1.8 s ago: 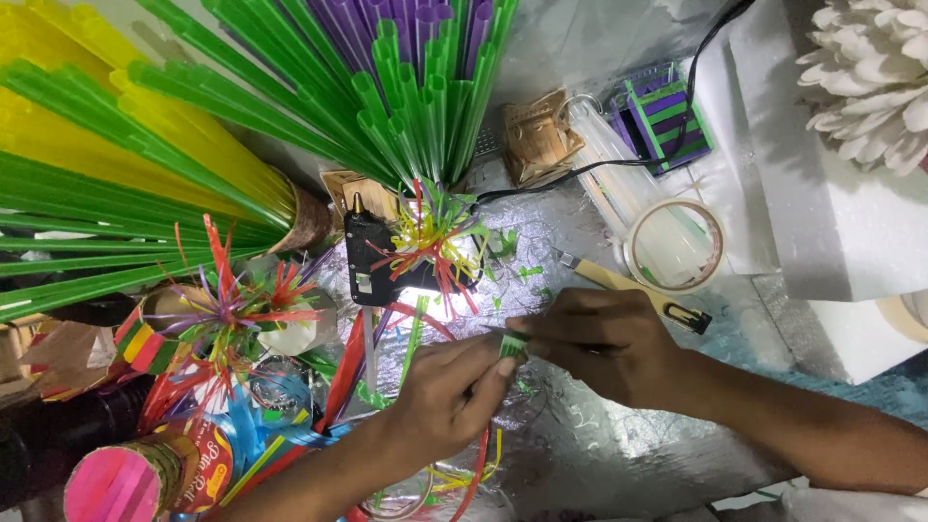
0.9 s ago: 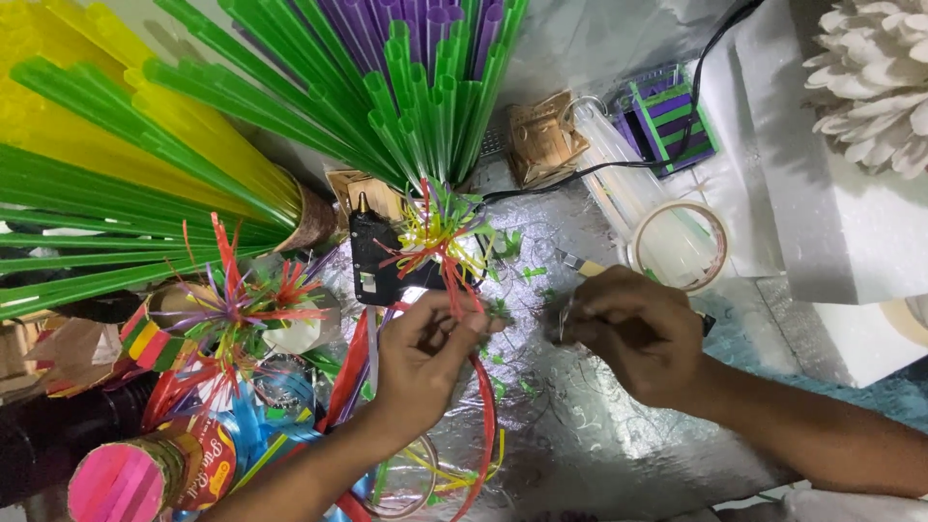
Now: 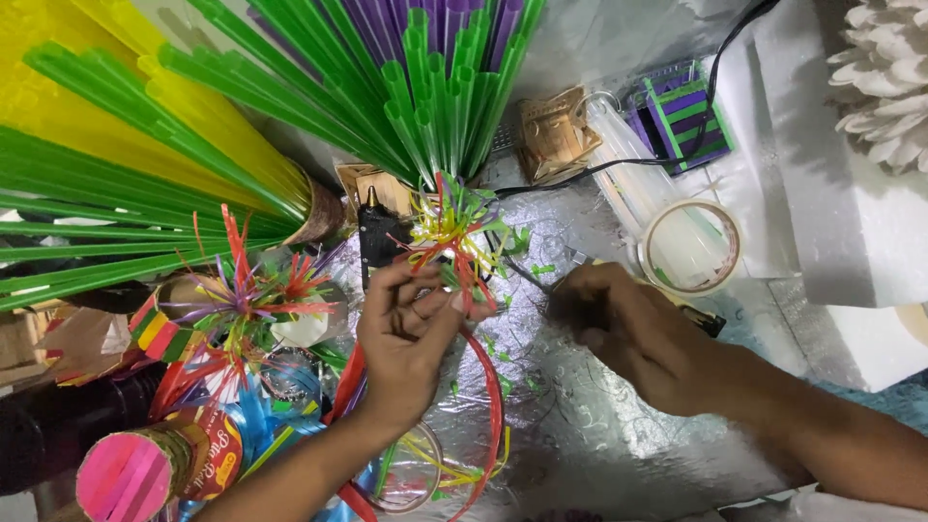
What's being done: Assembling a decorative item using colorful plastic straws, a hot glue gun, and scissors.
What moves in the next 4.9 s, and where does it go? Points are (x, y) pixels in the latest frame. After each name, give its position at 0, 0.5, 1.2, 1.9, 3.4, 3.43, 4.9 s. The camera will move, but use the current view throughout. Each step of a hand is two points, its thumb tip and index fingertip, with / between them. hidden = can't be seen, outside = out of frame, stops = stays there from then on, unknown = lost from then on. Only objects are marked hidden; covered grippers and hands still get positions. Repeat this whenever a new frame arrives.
black-handled scissors: (545, 289) (542, 318) (533, 342) (537, 347) (531, 346) stops
small fringed green straw piece: (471, 299) (467, 295) (497, 310) stops
left hand: (455, 304)/(422, 271) (453, 297)/(429, 259) (481, 315)/(454, 286) (481, 308)/(453, 281) (489, 315)/(456, 274) stops
right hand: (586, 331)/(560, 293) (594, 370)/(539, 314) (540, 426)/(517, 328) (545, 430)/(508, 330) (538, 432)/(502, 331) stops

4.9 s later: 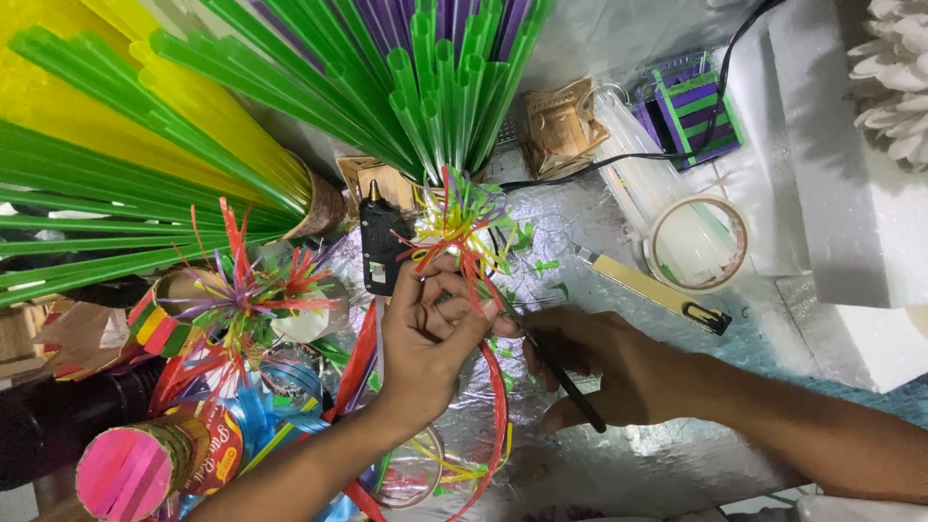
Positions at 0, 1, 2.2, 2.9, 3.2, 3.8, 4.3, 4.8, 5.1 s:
left hand: (490, 311)/(458, 270) (488, 309)/(465, 275) (484, 306)/(475, 300) stops

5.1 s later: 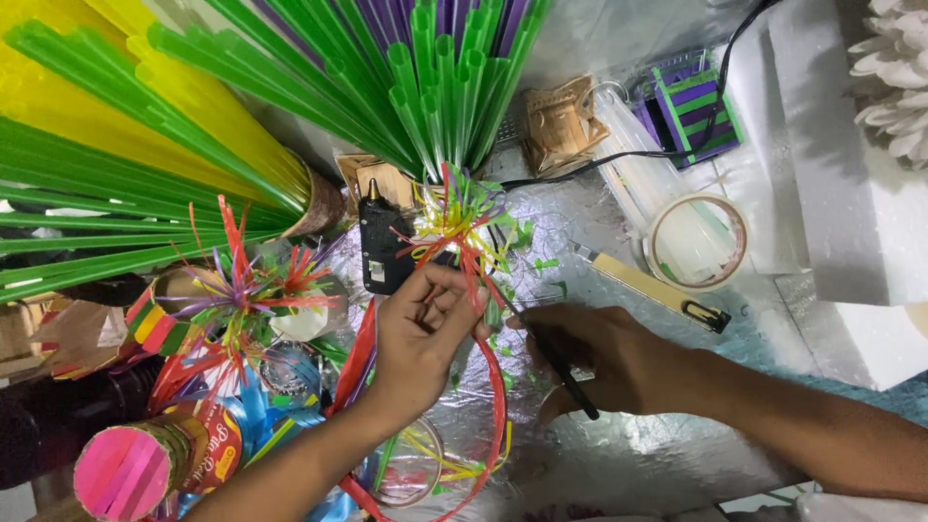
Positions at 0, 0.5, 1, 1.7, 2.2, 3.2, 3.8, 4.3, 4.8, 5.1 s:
black-handled scissors: (531, 332) (531, 334) (531, 333) (531, 333) (533, 334) (533, 334) (536, 333) (558, 311) (563, 290) (560, 290)
small fringed green straw piece: (492, 312) (491, 314) (489, 317) (487, 318) (488, 320) (490, 326) (494, 329) (502, 308) (528, 335) (525, 340)
left hand: (480, 298)/(473, 299) (484, 302)/(474, 307) (484, 301)/(474, 301) (477, 301)/(472, 299) (477, 303)/(474, 303) (483, 308)/(476, 304) (485, 311)/(478, 307) (492, 301)/(496, 294) (526, 352)/(526, 308) (529, 356)/(528, 317)
right hand: (542, 421)/(518, 321) (542, 423)/(516, 324) (543, 420)/(518, 324) (542, 421)/(517, 324) (544, 423)/(518, 327) (545, 421)/(522, 324) (545, 422)/(522, 323) (542, 366)/(543, 303) (544, 355)/(547, 299) (547, 345)/(546, 307)

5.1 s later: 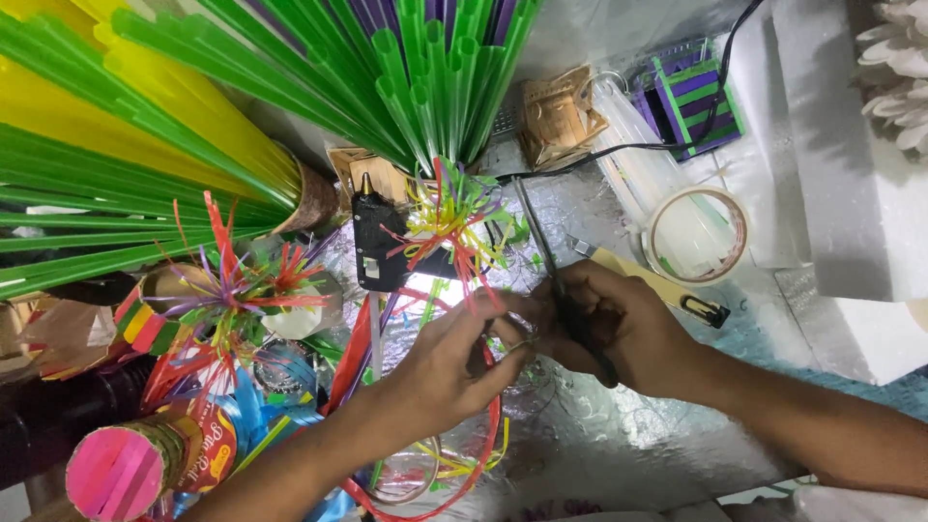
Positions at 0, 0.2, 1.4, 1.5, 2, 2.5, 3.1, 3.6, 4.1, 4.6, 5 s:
black-handled scissors: (557, 286) (571, 282) (537, 337) (537, 340) (539, 339) (536, 340) (536, 337) stops
small fringed green straw piece: (522, 336) (528, 328) (491, 294) (493, 294) (509, 300) (509, 302) (506, 299) (505, 299) (507, 300) (504, 296) (499, 295)
left hand: (526, 353)/(525, 313) (518, 343)/(514, 302) (477, 298)/(462, 286) (481, 300)/(463, 287) (494, 308)/(477, 296) (494, 307)/(471, 299) (490, 304)/(474, 292) (485, 299)/(475, 295) (486, 303)/(476, 297) (486, 303)/(474, 295) (471, 296)/(470, 290)
right hand: (544, 341)/(542, 303) (552, 344)/(570, 304) (526, 418)/(525, 333) (529, 428)/(521, 346) (534, 428)/(523, 349) (533, 429)/(516, 346) (534, 427)/(519, 344) (539, 427)/(518, 339) (539, 431)/(534, 355) (542, 429)/(524, 343) (541, 429)/(523, 334)

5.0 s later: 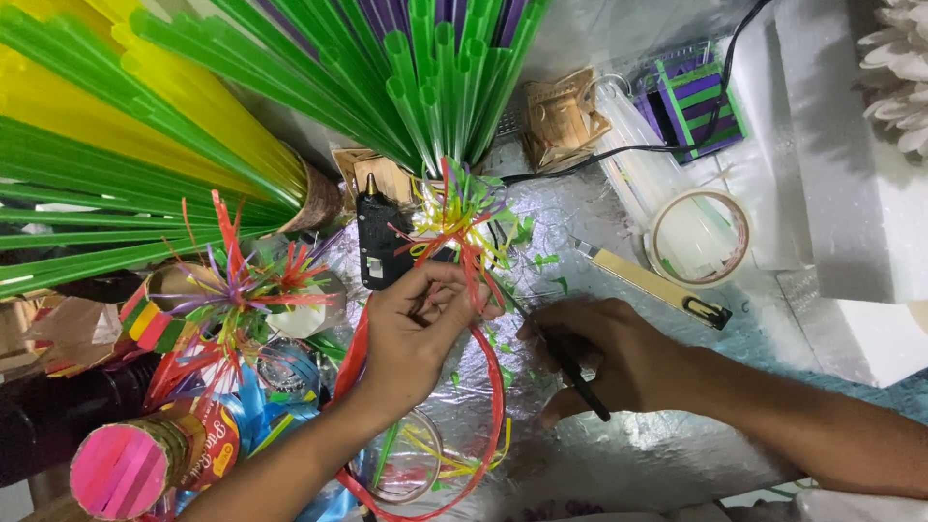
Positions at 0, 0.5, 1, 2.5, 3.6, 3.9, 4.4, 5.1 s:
small fringed green straw piece: (503, 296) (504, 297) (503, 296) (501, 300) (498, 309) stops
left hand: (475, 296)/(474, 290) (486, 298)/(482, 297) (484, 298)/(479, 294) (488, 301)/(480, 290) (488, 301)/(480, 299) (487, 300)/(480, 297) (492, 306)/(481, 309) (495, 301)/(487, 288)
right hand: (545, 429)/(527, 335) (546, 432)/(525, 336) (546, 428)/(523, 336) (547, 431)/(526, 337) (547, 433)/(530, 347) (544, 430)/(527, 341) (546, 434)/(534, 354) (546, 424)/(529, 330)

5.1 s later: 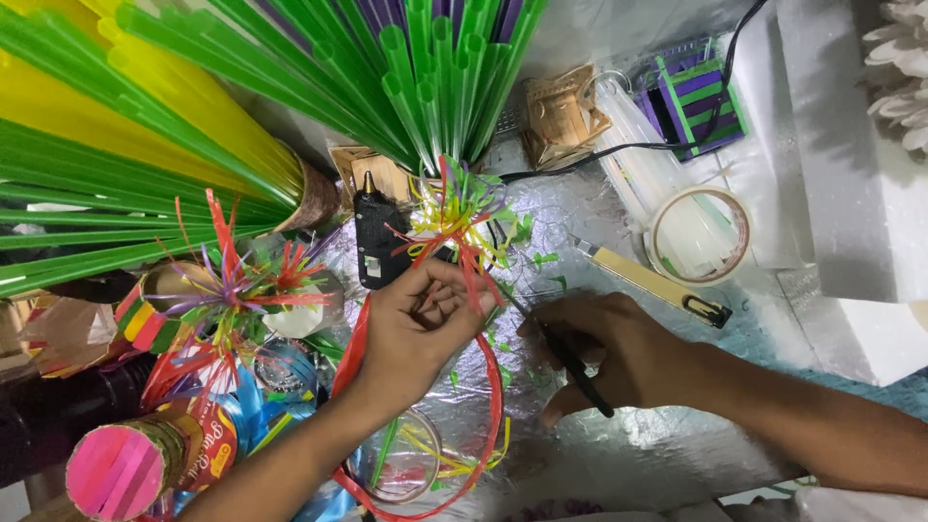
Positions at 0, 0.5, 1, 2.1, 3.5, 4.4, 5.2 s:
black-handled scissors: (542, 328) (542, 329) (542, 329) (556, 310) (535, 317) (589, 314) (552, 332)
small fringed green straw piece: (497, 312) (497, 315) (497, 315) (479, 306) (518, 316) (514, 307) (516, 327)
left hand: (494, 300)/(485, 287) (497, 304)/(487, 289) (492, 307)/(483, 297) (469, 298)/(467, 274) (509, 338)/(505, 321) (508, 319)/(497, 293) (518, 339)/(524, 316)
right hand: (545, 424)/(528, 330) (547, 427)/(528, 329) (547, 427)/(529, 342) (552, 396)/(540, 303) (568, 356)/(535, 307) (591, 324)/(562, 304) (564, 343)/(534, 310)

